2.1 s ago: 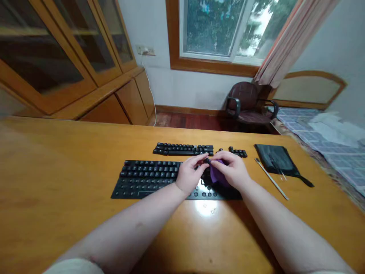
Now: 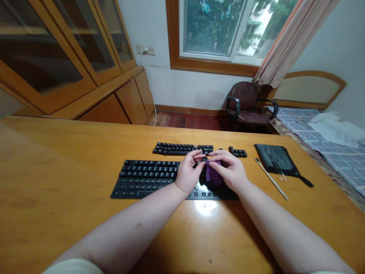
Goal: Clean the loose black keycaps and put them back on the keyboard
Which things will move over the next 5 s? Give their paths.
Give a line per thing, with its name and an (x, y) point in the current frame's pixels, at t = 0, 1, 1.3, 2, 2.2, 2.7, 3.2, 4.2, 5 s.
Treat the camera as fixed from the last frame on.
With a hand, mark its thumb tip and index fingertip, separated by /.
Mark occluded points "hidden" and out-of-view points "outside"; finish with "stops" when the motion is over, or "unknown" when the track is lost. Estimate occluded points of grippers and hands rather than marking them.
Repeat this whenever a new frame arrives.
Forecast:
purple cleaning cloth: (213, 173) (219, 173) (216, 175) (257, 172) (244, 180) hidden hidden (245, 158) (222, 183)
small black keycap: (205, 159) (210, 163) (207, 162) (243, 156) (231, 176) (226, 181) (227, 182) (226, 182) hidden
small black keycap: (231, 148) (231, 148) (231, 148) (231, 148) (231, 148) (231, 148) (231, 148) (231, 149) (214, 164)
left hand: (204, 163)/(202, 152) (205, 166)/(203, 158) (203, 165)/(201, 152) (207, 170)/(213, 165) (208, 169)/(214, 166) (208, 169)/(213, 167) (208, 169)/(214, 167) (208, 170)/(213, 166) (211, 169)/(215, 160)
right hand: (210, 163)/(209, 164) (218, 160)/(217, 158) (211, 165)/(205, 158) (244, 162)/(243, 156) (233, 178)/(230, 176) (229, 183)/(226, 182) (228, 183)/(227, 187) (231, 145)/(237, 149) (214, 166)/(216, 168)

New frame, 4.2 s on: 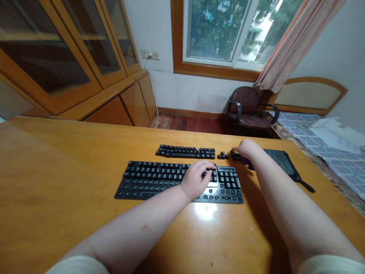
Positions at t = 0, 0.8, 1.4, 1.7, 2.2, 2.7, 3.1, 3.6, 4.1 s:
purple cleaning cloth: (246, 161) (225, 185) (222, 184) (220, 181) (211, 169) (213, 176) (213, 176) (217, 179) (214, 176)
small black keycap: (233, 152) (216, 167) (212, 168) (211, 166) (207, 163) (205, 161) (206, 162) (213, 170) (209, 165)
left hand: (210, 172)/(215, 169) (213, 172)/(217, 163) (210, 171)/(214, 168) (209, 170)/(213, 168) (206, 166)/(209, 164) (204, 164)/(206, 162) (206, 167)/(208, 165) (213, 173)/(214, 177) (207, 169)/(208, 169)
right hand: (233, 149)/(239, 153) (216, 169)/(218, 171) (213, 168)/(217, 172) (215, 166)/(216, 168) (218, 162)/(218, 158) (211, 169)/(209, 165) (214, 167)/(211, 163) (216, 165)/(210, 167) (217, 167)/(213, 164)

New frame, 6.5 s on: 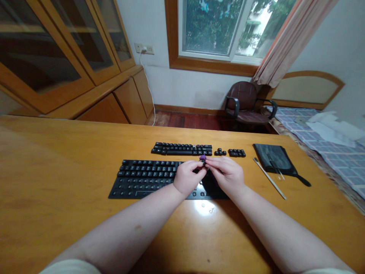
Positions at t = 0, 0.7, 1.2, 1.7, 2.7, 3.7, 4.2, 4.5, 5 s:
purple cleaning cloth: (204, 160) (209, 166) (220, 169) (267, 167) hidden hidden hidden hidden hidden
small black keycap: (204, 164) (203, 160) (204, 160) (243, 160) (221, 179) (220, 181) (220, 182) (221, 182) hidden
left hand: (204, 168)/(206, 168) (202, 163)/(204, 162) (202, 163)/(205, 159) (212, 172)/(215, 169) (215, 176)/(216, 176) (214, 176)/(215, 176) (214, 175)/(215, 175) (214, 175)/(215, 175) (193, 155)/(199, 159)
right hand: (210, 166)/(204, 164) (212, 169)/(208, 166) (208, 167)/(206, 156) (243, 165)/(242, 158) (223, 182)/(220, 180) (221, 182)/(219, 184) (222, 182)/(222, 187) (223, 187)/(223, 191) (217, 181)/(216, 181)

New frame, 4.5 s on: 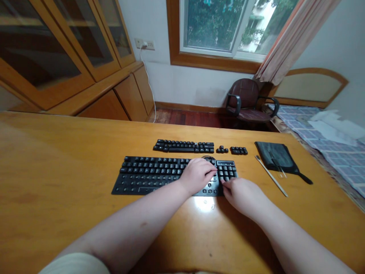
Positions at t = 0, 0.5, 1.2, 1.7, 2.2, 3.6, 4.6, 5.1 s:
purple cleaning cloth: hidden hidden hidden hidden hidden (240, 166) (225, 163) (224, 175)
black keyboard: (179, 176) (178, 177) (190, 176) (199, 176) stops
wide black keycap: (210, 144) (210, 144) (210, 144) (210, 144) (210, 144) (213, 161) (217, 165) (218, 163)
left hand: (216, 172)/(217, 172) (195, 152)/(200, 156) (209, 166)/(208, 174) (210, 169)/(210, 161) (210, 168)/(209, 162) (211, 164)/(213, 158) (215, 173)/(216, 168) (214, 168)/(213, 161)
right hand: (225, 184)/(224, 188) (219, 179)/(218, 178) (228, 181)/(227, 179) (227, 156)/(229, 157) (218, 145)/(214, 141) (235, 168)/(230, 161) (220, 165)/(219, 165) (226, 164)/(225, 161)

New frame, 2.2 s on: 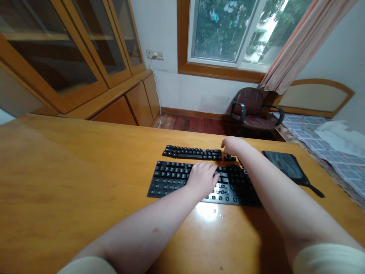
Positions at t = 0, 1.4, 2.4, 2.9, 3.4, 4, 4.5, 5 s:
purple cleaning cloth: hidden (251, 175) (236, 171) (234, 183) (231, 183) (231, 188) stops
wide black keycap: (218, 151) (222, 169) (226, 173) (227, 171) (223, 169) (223, 170) (223, 171) (226, 175)
left hand: (219, 175)/(218, 169) (221, 172)/(223, 166) (225, 181)/(226, 176) (224, 176)/(223, 169) (221, 173)/(222, 167) (223, 176)/(224, 161) (225, 181)/(223, 163) (227, 183)/(230, 166)
right hand: (225, 153)/(222, 149) (245, 177)/(240, 169) (231, 173)/(230, 173) (236, 172)/(235, 170) (234, 173)/(234, 172) (230, 178)/(230, 178) (229, 177)/(229, 175) (231, 175)/(232, 173)

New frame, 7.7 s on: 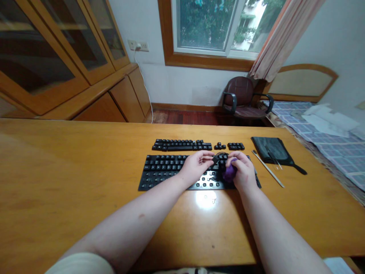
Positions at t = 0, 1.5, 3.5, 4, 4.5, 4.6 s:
purple cleaning cloth: (230, 170) hidden (226, 153) (223, 151) (219, 149) (220, 153)
wide black keycap: (216, 159) (214, 173) hidden hidden hidden hidden
left hand: (213, 163)/(215, 155) (206, 164)/(212, 163) (205, 160)/(205, 164) (204, 161)/(206, 164) (204, 158)/(206, 160) (204, 156)/(204, 149)
right hand: (231, 158)/(229, 158) (218, 174)/(217, 172) (209, 140)/(212, 142) (196, 139)/(199, 138) (200, 136)/(205, 137) (204, 137)/(208, 140)

